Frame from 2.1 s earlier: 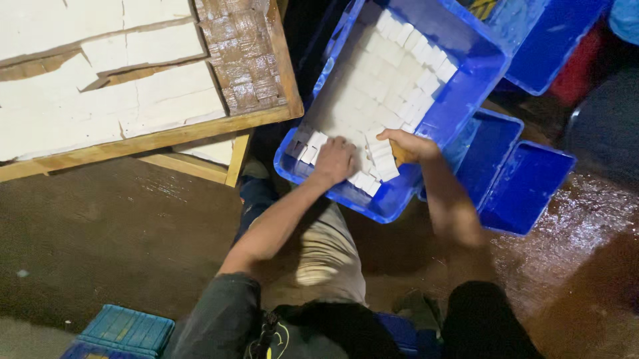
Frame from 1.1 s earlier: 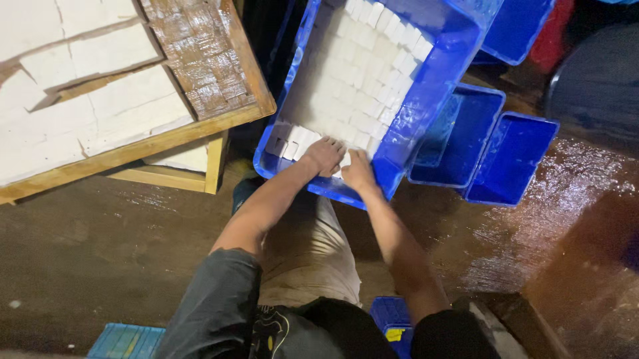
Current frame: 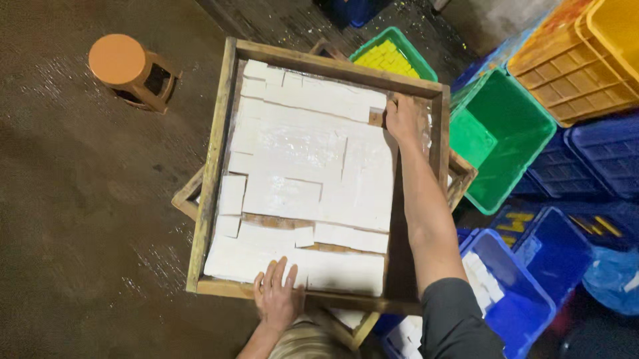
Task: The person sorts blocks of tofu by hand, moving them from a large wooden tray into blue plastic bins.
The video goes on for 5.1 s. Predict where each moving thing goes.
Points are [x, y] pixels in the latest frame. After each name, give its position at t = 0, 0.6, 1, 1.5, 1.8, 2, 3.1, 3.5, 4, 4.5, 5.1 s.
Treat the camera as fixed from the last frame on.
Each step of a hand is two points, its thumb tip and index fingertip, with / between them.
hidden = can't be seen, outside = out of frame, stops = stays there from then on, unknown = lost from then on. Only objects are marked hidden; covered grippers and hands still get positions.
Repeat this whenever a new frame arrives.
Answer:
large wooden tofu tray: [321, 177] [321, 177] [321, 177] [321, 177] [291, 206] [306, 187] [315, 170] stops
small bunch of white tofu blocks: [377, 103] [426, 126] [471, 321] hidden hidden hidden hidden hidden hidden hidden hidden
stack of white tofu blocks: hidden hidden hidden hidden hidden hidden [382, 151] [389, 161] [382, 166] [375, 194] [335, 218]
left hand: [300, 286]/[294, 266] [292, 274]/[287, 256] [259, 261]/[258, 252] [265, 268]/[261, 255] [400, 308]/[402, 285] [405, 301]/[401, 278] [291, 259]/[274, 244] [292, 260]/[277, 246] [310, 247]/[301, 235] [360, 181]/[371, 180] [327, 216]/[334, 203]
right hand: [390, 103]/[394, 96] [426, 132]/[445, 110] [469, 321]/[473, 312] [436, 323]/[439, 325] [448, 265]/[446, 254] [414, 252]/[422, 246] [386, 146]/[390, 134] [392, 161]/[391, 153] [373, 174]/[381, 157] [379, 180]/[385, 166] [386, 193]/[383, 181]

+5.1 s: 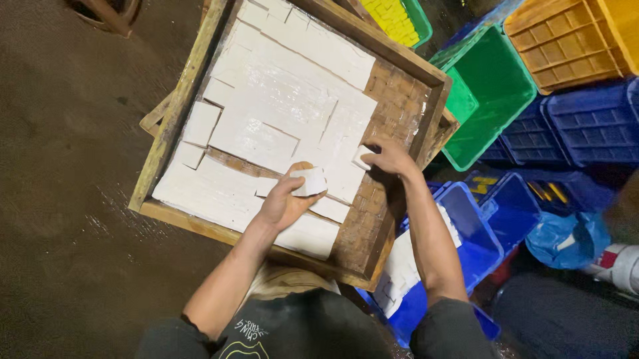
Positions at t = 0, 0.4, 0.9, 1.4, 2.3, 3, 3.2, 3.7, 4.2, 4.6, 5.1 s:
stack of white tofu blocks: [309, 182] [316, 181] [330, 171] [295, 202] [391, 276] [411, 284] [400, 254] [375, 256] hidden hidden hidden
stack of white tofu blocks: hidden hidden hidden hidden hidden hidden hidden hidden [334, 207] [329, 226] [322, 237]
left hand: [301, 178]/[310, 164] [314, 177]/[320, 166] [316, 156]/[334, 155] [279, 180]/[303, 181] [383, 251]/[392, 250] [398, 267]/[409, 274] [390, 281]/[396, 290] [313, 283]/[312, 273] [290, 228]/[289, 215] [300, 227]/[300, 213] [324, 223]/[332, 223]
right hand: [366, 160]/[366, 146] [355, 174]/[358, 163] [363, 155]/[366, 147] [355, 191]/[356, 176] [439, 313]/[437, 283] [419, 267]/[401, 268] [391, 235]/[385, 244] [402, 246]/[402, 245] [331, 212]/[339, 196] [326, 234]/[330, 212] [342, 228]/[342, 210]

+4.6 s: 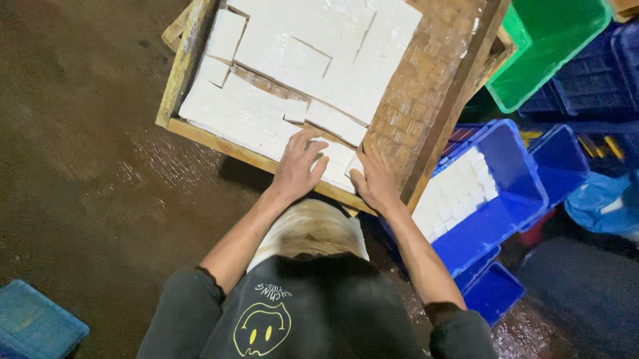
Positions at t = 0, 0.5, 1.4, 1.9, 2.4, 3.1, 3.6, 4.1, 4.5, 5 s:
stack of white tofu blocks: [354, 168] [347, 175] [355, 125] [323, 119] [316, 114] [348, 78] [336, 96] [363, 142] [459, 225] [433, 234]
left hand: [325, 162]/[325, 147] [350, 159]/[358, 162] [343, 106]/[356, 103] [303, 101]/[324, 101] [321, 116]/[324, 103] [330, 67]/[347, 63] [318, 76]/[346, 70] [354, 117]/[370, 116] [445, 190]/[459, 200] [422, 227]/[423, 236]
right hand: [352, 175]/[356, 153] [369, 167]/[369, 150] [375, 129]/[382, 114] [397, 44]/[402, 28] [380, 54]/[385, 34] [373, 69]/[368, 56] [385, 77]/[393, 65] [422, 136]/[424, 116] [472, 238]/[483, 208] [437, 213]/[422, 220]

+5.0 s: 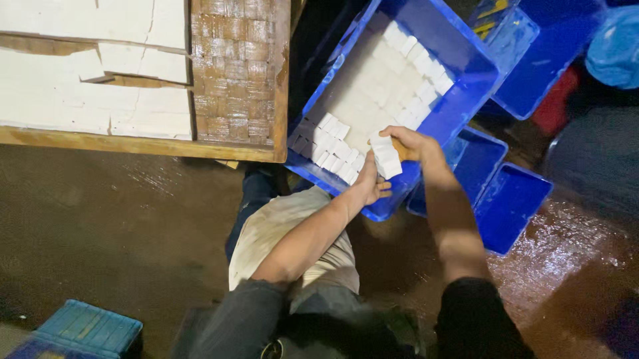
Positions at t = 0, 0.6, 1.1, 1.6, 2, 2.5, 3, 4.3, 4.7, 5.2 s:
stack of white tofu blocks: [385, 156] [360, 145] [371, 140] hidden hidden hidden hidden hidden hidden hidden
small bunch of white tofu blocks: hidden hidden hidden [208, 2] outside [209, 31] [414, 89] hidden hidden hidden
stack of white tofu blocks: hidden hidden hidden hidden hidden hidden hidden [208, 52] [219, 76] [220, 110]
left hand: [369, 152]/[380, 162] [352, 141]/[354, 127] [362, 146]/[369, 124] [158, 130]/[136, 112] [145, 122]/[126, 106] [140, 123]/[123, 107] [129, 137]/[119, 130] [164, 131]/[146, 111] [168, 128]/[150, 110] [164, 125]/[145, 105]
right hand: [379, 132]/[369, 144] [365, 144]/[366, 131] [368, 131]/[373, 115] [218, 9]/outside outside [203, 38]/[206, 13] [423, 87]/[412, 77] [210, 49]/[207, 23] [217, 77]/[211, 52] [224, 109]/[220, 84]

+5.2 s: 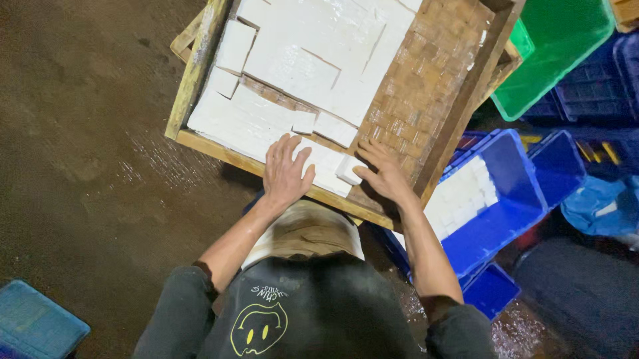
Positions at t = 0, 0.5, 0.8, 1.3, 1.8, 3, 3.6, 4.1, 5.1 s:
stack of white tofu blocks: [350, 170] [350, 170] [334, 169] [335, 146] [352, 122] [312, 129] [432, 226] [433, 248] hidden
left hand: [311, 167]/[307, 149] [346, 169]/[344, 152] [335, 145]/[347, 153] [330, 147]/[344, 133] [346, 100]/[359, 103] [328, 138]/[324, 113] [422, 202]/[434, 202] [425, 229]/[438, 241] [330, 215]/[327, 204]
right hand: [356, 171]/[359, 150] [355, 173]/[353, 158] [373, 160]/[372, 150] [343, 192]/[342, 179] [375, 102]/[388, 85] [430, 29]/[432, 21] [461, 269]/[468, 243] [447, 238]/[429, 233] [499, 163]/[496, 159]

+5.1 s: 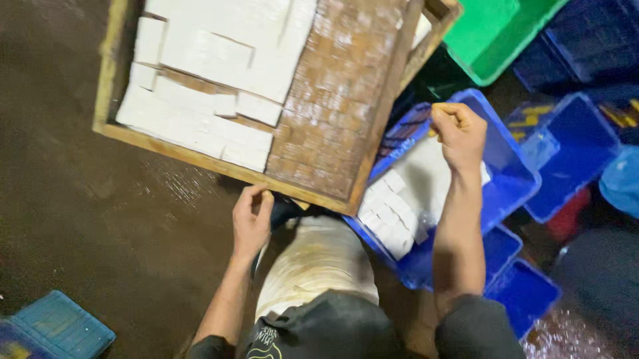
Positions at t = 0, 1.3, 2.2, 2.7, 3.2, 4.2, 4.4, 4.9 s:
stack of white tofu blocks: hidden [300, 32] [240, 108] [261, 87] [250, 80] [221, 122] [212, 131] [252, 151]
small bunch of white tofu blocks: hidden hidden hidden hidden hidden [281, 111] [269, 135] [389, 156]
left hand: [270, 196]/[267, 186] [230, 122]/[221, 108] [229, 100]/[241, 91] [257, 82]/[261, 72] [225, 62]/[252, 56] [200, 108]/[221, 100] [191, 115]/[214, 107] [233, 130]/[257, 128]
right hand: [435, 114]/[433, 112] [291, 37]/[300, 25] [307, 67]/[305, 53] [296, 62]/[299, 48] [288, 89]/[294, 72] [277, 120]/[275, 100] [264, 138]/[271, 114] [410, 160]/[389, 142]

